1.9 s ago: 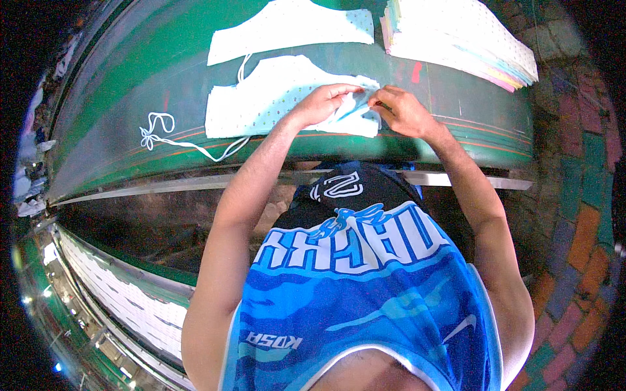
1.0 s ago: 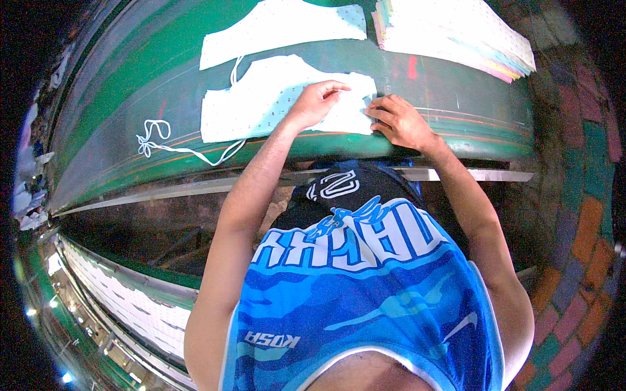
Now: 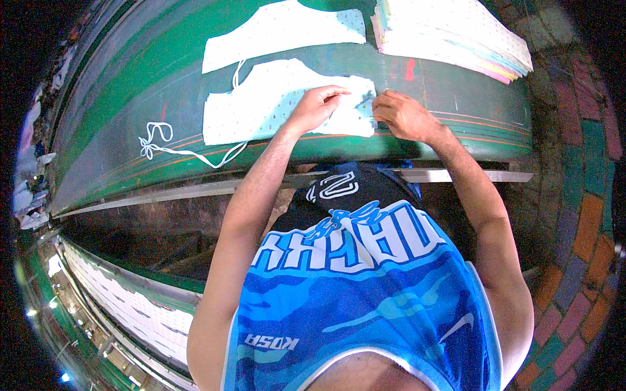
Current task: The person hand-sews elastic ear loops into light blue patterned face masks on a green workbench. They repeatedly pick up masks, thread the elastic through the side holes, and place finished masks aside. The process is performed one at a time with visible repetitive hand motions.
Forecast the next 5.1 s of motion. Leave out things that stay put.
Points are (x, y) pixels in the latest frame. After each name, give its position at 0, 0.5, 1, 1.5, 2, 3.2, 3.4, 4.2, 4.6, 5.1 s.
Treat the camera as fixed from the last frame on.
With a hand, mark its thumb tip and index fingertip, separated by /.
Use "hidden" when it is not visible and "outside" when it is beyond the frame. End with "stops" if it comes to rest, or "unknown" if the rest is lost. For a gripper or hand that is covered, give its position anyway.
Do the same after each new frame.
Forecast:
left hand: (340, 100)/(348, 94) (341, 100)/(348, 94) (341, 97)/(346, 93) (347, 101)/(342, 76) (344, 98)/(336, 64) (338, 91)/(343, 85) (338, 92)/(343, 85) (337, 91)/(343, 86) (342, 100)/(351, 90) (352, 104)/(354, 86)
right hand: (382, 125)/(378, 116) (374, 116)/(374, 111) (358, 93)/(353, 88) (354, 90)/(350, 81) (352, 97)/(342, 71) (379, 120)/(369, 112) (382, 120)/(368, 110) (373, 122)/(371, 116) (376, 107)/(372, 104) (364, 95)/(354, 85)

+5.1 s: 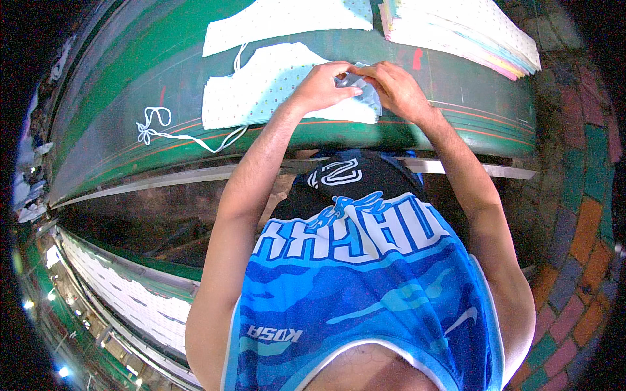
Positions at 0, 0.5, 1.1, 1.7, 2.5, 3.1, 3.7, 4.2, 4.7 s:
light blue patterned fabric piece: (277, 83) (281, 80) (281, 79) (279, 77) (299, 64) (281, 71) (239, 33) (282, 59) (292, 86)
left hand: (358, 91)/(360, 72) (356, 72)/(352, 60) (347, 72)/(359, 69) (333, 57)/(344, 54) (300, 30)/(308, 22) (331, 107)/(335, 92) (177, 100)/(182, 89) (172, 90)/(172, 89) (200, 107)/(199, 108)
right hand: (371, 82)/(362, 71) (375, 74)/(364, 57) (367, 89)/(375, 83) (365, 87)/(359, 80) (376, 97)/(377, 71) (278, 40)/(286, 41) outside (368, 38)/(359, 24) (370, 95)/(362, 73)

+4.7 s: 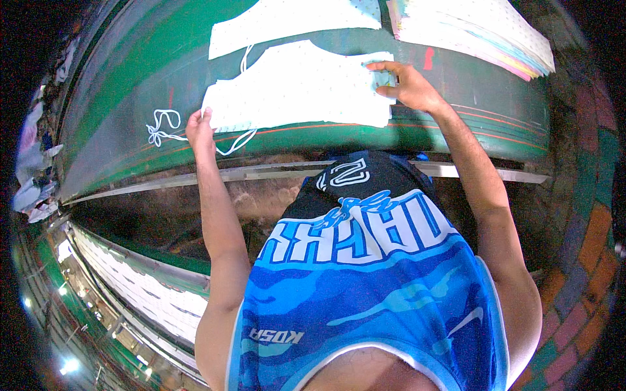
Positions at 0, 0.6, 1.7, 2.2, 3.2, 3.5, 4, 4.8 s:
light blue patterned fabric piece: (298, 84) (296, 86) (294, 84) (289, 83) (289, 84) (293, 70) (298, 87) (294, 84)
left hand: (207, 107)/(207, 107) (207, 110)/(203, 112) (355, 93)/(354, 88) (364, 120)/(366, 112) (177, 109)/(170, 105) (183, 101)/(180, 96) (211, 115)/(205, 107) (358, 120)/(358, 96)
right hand: (378, 92)/(368, 69) (377, 97)/(372, 70) (385, 107)/(382, 103) (357, 66)/(362, 72) (380, 42)/(366, 31) (388, 69)/(381, 47) (375, 97)/(370, 71) (378, 92)/(381, 65)

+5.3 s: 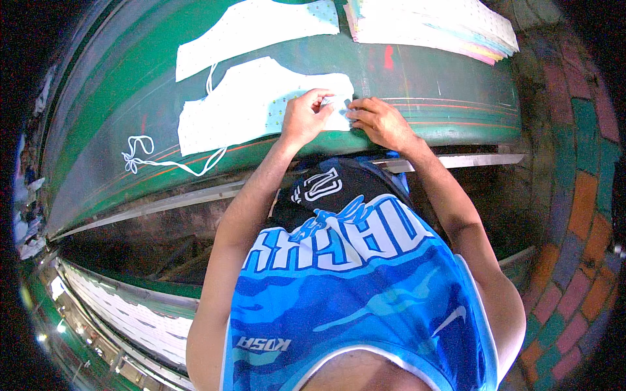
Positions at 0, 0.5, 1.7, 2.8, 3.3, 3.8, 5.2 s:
left hand: (332, 106)/(330, 95) (333, 102)/(333, 92) (333, 101)/(333, 88) (336, 99)/(330, 84) (327, 96)/(319, 88) (319, 95)/(311, 89) (328, 106)/(334, 95)
right hand: (360, 125)/(352, 116) (359, 111)/(350, 103) (353, 116)/(339, 104) (357, 122)/(346, 109) (349, 96)/(346, 64) (346, 85)/(331, 63) (367, 116)/(359, 110)

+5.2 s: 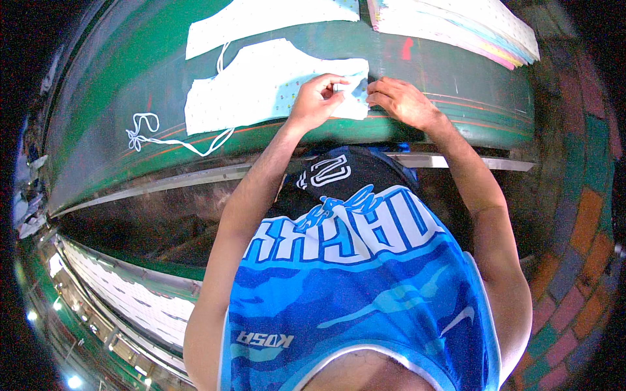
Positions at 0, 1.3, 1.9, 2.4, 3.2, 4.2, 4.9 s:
left hand: (342, 92)/(348, 82) (341, 78)/(332, 61) (344, 83)/(338, 68) (345, 85)/(345, 68) stops
right hand: (380, 106)/(373, 99) (367, 90)/(359, 80) (372, 108)/(365, 105) (374, 103)/(362, 96) (372, 113)/(367, 106) (374, 104)/(369, 99) (372, 106)/(363, 102)

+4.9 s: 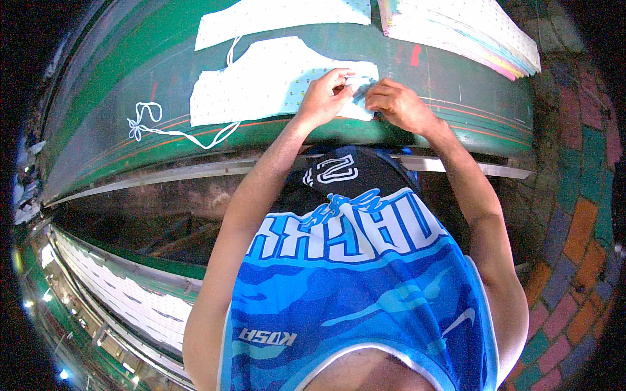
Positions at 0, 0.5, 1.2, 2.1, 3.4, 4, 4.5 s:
left hand: (353, 89)/(352, 73) (355, 93)/(355, 74) (354, 87)/(351, 75) (349, 74)/(348, 72) (350, 86)/(348, 71) (344, 81)/(343, 71) (343, 81)/(341, 71)
right hand: (378, 109)/(370, 104) (367, 91)/(360, 83) (373, 105)/(371, 97) (372, 108)/(368, 102) (379, 63)/(383, 60) (381, 74)/(382, 61) (370, 83)/(377, 80)

